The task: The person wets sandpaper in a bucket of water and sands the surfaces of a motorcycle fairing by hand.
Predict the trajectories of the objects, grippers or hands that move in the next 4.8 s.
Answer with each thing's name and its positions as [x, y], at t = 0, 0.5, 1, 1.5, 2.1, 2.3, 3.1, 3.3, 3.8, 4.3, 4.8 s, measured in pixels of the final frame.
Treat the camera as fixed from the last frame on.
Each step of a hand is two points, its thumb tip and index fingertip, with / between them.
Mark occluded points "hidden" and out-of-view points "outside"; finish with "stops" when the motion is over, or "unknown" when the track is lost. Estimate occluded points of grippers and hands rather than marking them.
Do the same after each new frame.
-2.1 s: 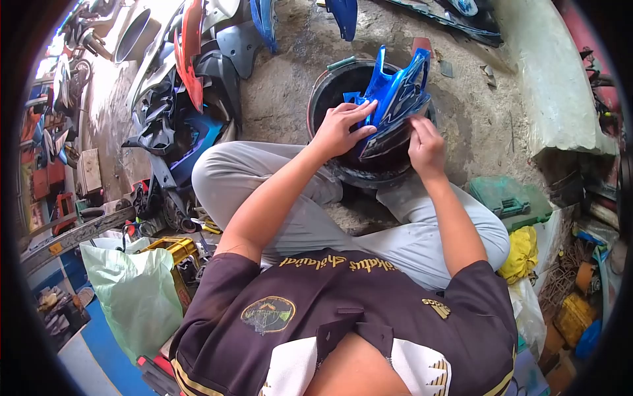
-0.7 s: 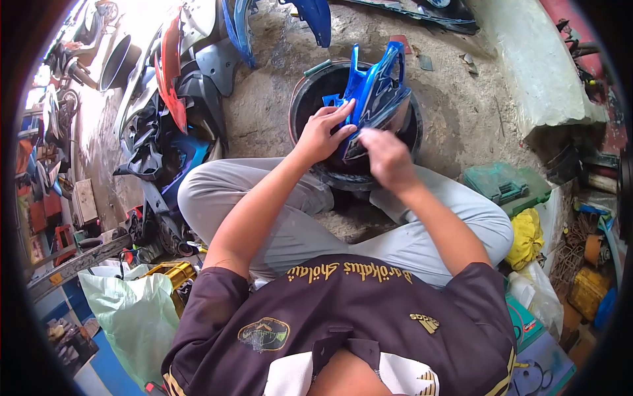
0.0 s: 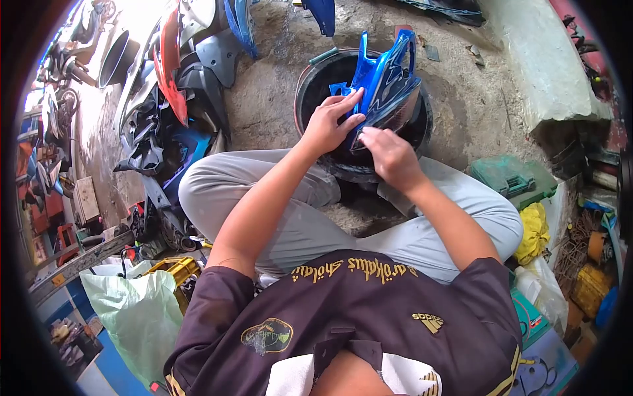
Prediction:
blue motorcycle fairing with mesh panel: [387, 87] [383, 89] [385, 108] [376, 111] [369, 83] [370, 81] [370, 84] [368, 82] [375, 79] stops
folded red and grey sandpaper piece: [363, 134] [397, 109] [478, 98] [437, 92] [400, 69] [397, 74] [391, 81] [389, 70] [408, 71] [411, 73] [406, 76]
left hand: [363, 120]/[361, 90] [362, 117]/[361, 88] [362, 140]/[359, 86] [346, 141]/[406, 108] [356, 113]/[374, 95] [360, 113]/[374, 97] [360, 111]/[372, 97] [361, 106]/[374, 91] [356, 101]/[370, 91] [367, 109]/[384, 91] [358, 116]/[376, 99]
right hand: [377, 142]/[368, 134] [402, 119]/[396, 109] [482, 114]/[473, 97] [442, 101]/[433, 89] [408, 83]/[403, 73] [404, 87]/[397, 78] [402, 90]/[394, 81] [398, 82]/[388, 74] [416, 84]/[409, 75] [416, 87]/[411, 77] [415, 88]/[407, 79]

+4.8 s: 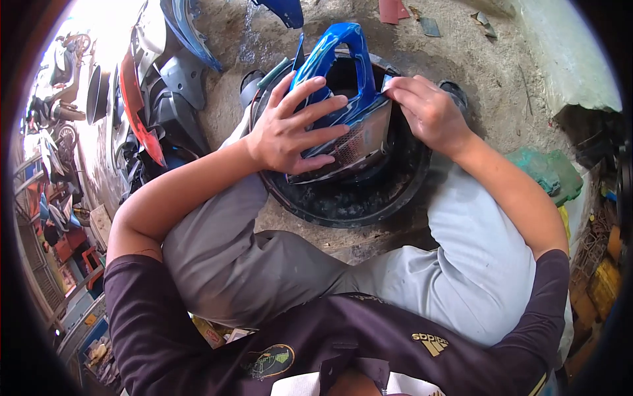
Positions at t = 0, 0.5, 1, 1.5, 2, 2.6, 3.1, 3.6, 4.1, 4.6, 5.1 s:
folded red and grey sandpaper piece: [387, 85] [386, 94] [380, 107] [381, 105] [392, 95] [387, 95] [377, 102] [395, 95] [383, 97] [379, 105] [381, 104]
right hand: [402, 102]/[390, 91] [402, 118]/[387, 103] [403, 121]/[385, 109] [404, 126]/[386, 114] [408, 118]/[392, 106] [406, 117]/[389, 106] [404, 120]/[383, 108] [410, 116]/[395, 105] [405, 118]/[387, 106] [400, 125]/[381, 114] [402, 125]/[384, 111]

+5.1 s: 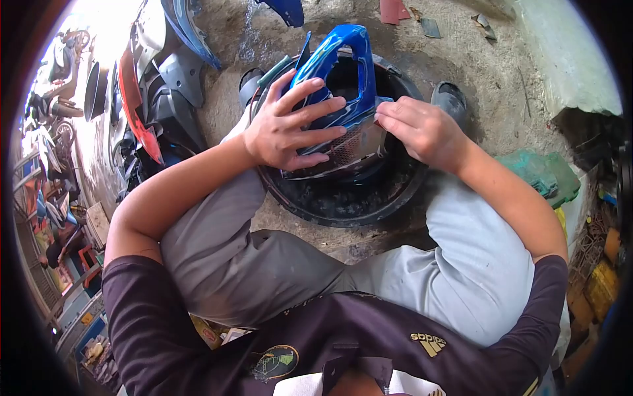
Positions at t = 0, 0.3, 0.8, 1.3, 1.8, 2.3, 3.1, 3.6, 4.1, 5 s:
blue motorcycle fairing with mesh panel: [341, 103] [341, 102] [341, 102] [341, 102] [341, 102] [341, 102] [341, 101] [337, 110] [337, 111] [324, 126]
folded red and grey sandpaper piece: [382, 104] [384, 95] [388, 100] [387, 101] [387, 108] [383, 106] [383, 102] [453, 106] [442, 126] [352, 136]
right hand: [403, 125]/[385, 111] [404, 119]/[388, 103] [406, 128]/[389, 113] [409, 126]/[390, 112] [407, 130]/[392, 115] [401, 130]/[386, 116] [402, 121]/[387, 111] [469, 136]/[457, 124] [454, 117]/[461, 111] [370, 147]/[356, 135]

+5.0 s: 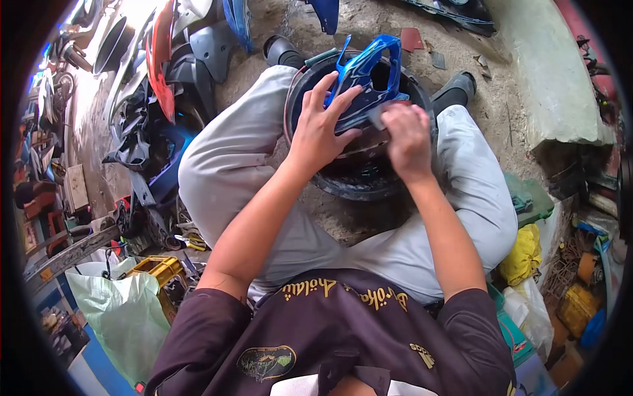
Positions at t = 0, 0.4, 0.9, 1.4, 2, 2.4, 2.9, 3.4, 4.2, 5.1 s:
folded red and grey sandpaper piece: [381, 115] [388, 106] [367, 119] [368, 118] [383, 106] [365, 114] [382, 100] [380, 105] [399, 93] [405, 94]
left hand: [355, 134]/[359, 88] [347, 135]/[360, 82] [340, 136]/[359, 83] [340, 135]/[356, 83] [340, 136]/[354, 83] [341, 136]/[353, 84] [341, 135]/[352, 84] [345, 133]/[355, 82] [341, 136]/[349, 84] [340, 138]/[347, 87]
right hand: [393, 127]/[385, 114] [395, 119]/[390, 107] [379, 127]/[373, 116] [382, 126]/[374, 117] [389, 118]/[384, 108] [377, 126]/[370, 118] [388, 113]/[382, 106] [386, 118]/[380, 111] [401, 108]/[396, 98] [405, 108]/[400, 100]

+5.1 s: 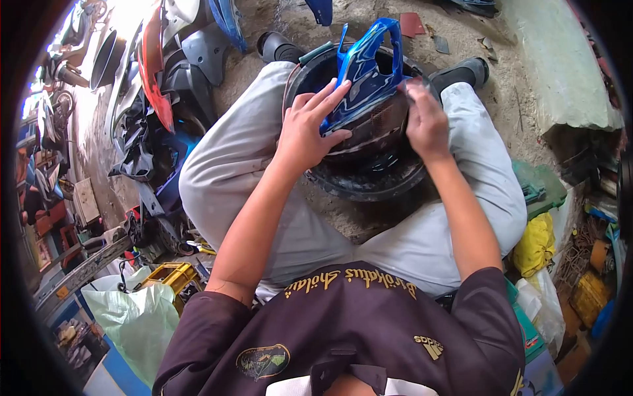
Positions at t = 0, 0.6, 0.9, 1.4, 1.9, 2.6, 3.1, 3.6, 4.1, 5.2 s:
blue motorcycle fairing with mesh panel: [366, 88] [368, 88] [369, 86] [369, 86] [369, 86] [372, 83] [371, 86] [371, 93] [364, 117] [374, 95]
folded red and grey sandpaper piece: [408, 86] [387, 99] [382, 101] [405, 87] [402, 86] [411, 85] [378, 101] [419, 80] [593, 132] [434, 85]
left hand: [342, 138]/[345, 85] [345, 137]/[348, 84] [345, 136]/[347, 82] [345, 136]/[346, 82] [347, 135]/[348, 80] [346, 143]/[346, 107] [345, 142]/[342, 105] [345, 142]/[342, 105] [339, 151]/[326, 105] [341, 94]/[380, 47]
right hand: [409, 102]/[404, 93] [392, 114]/[387, 104] [390, 117]/[383, 106] [406, 105]/[403, 95] [408, 102]/[406, 93] [413, 102]/[409, 89] [388, 115]/[378, 107] [425, 87]/[421, 79] [608, 141]/[603, 106] [439, 76]/[428, 71]

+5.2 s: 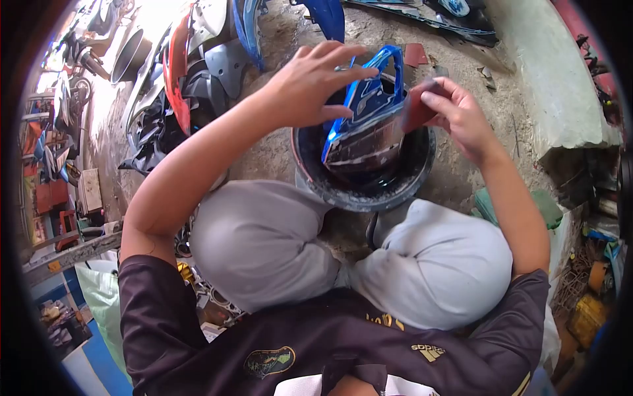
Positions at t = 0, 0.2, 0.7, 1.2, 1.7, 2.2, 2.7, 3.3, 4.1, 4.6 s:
blue motorcycle fairing with mesh panel: [369, 111] [373, 101] stops
folded red and grey sandpaper piece: [421, 104] [421, 98] [392, 120] [376, 128] [389, 119] [398, 115] [383, 129] [394, 115] [395, 119] [380, 126]
left hand: [342, 110]/[376, 71] [360, 130]/[392, 83] [356, 155]/[370, 106] [357, 153]/[372, 106] [357, 152]/[373, 105] [356, 151]/[373, 106] [356, 151]/[372, 106] [359, 152]/[374, 106] [356, 151]/[373, 107] [353, 151]/[372, 109]
right hand: [425, 96]/[417, 92] [411, 101]/[412, 94] [400, 127]/[392, 111] [389, 133]/[382, 124] [402, 129]/[394, 116] [405, 122]/[397, 112] [396, 137]/[389, 126] [404, 127]/[398, 115] [406, 123]/[398, 113] [395, 137]/[389, 129]

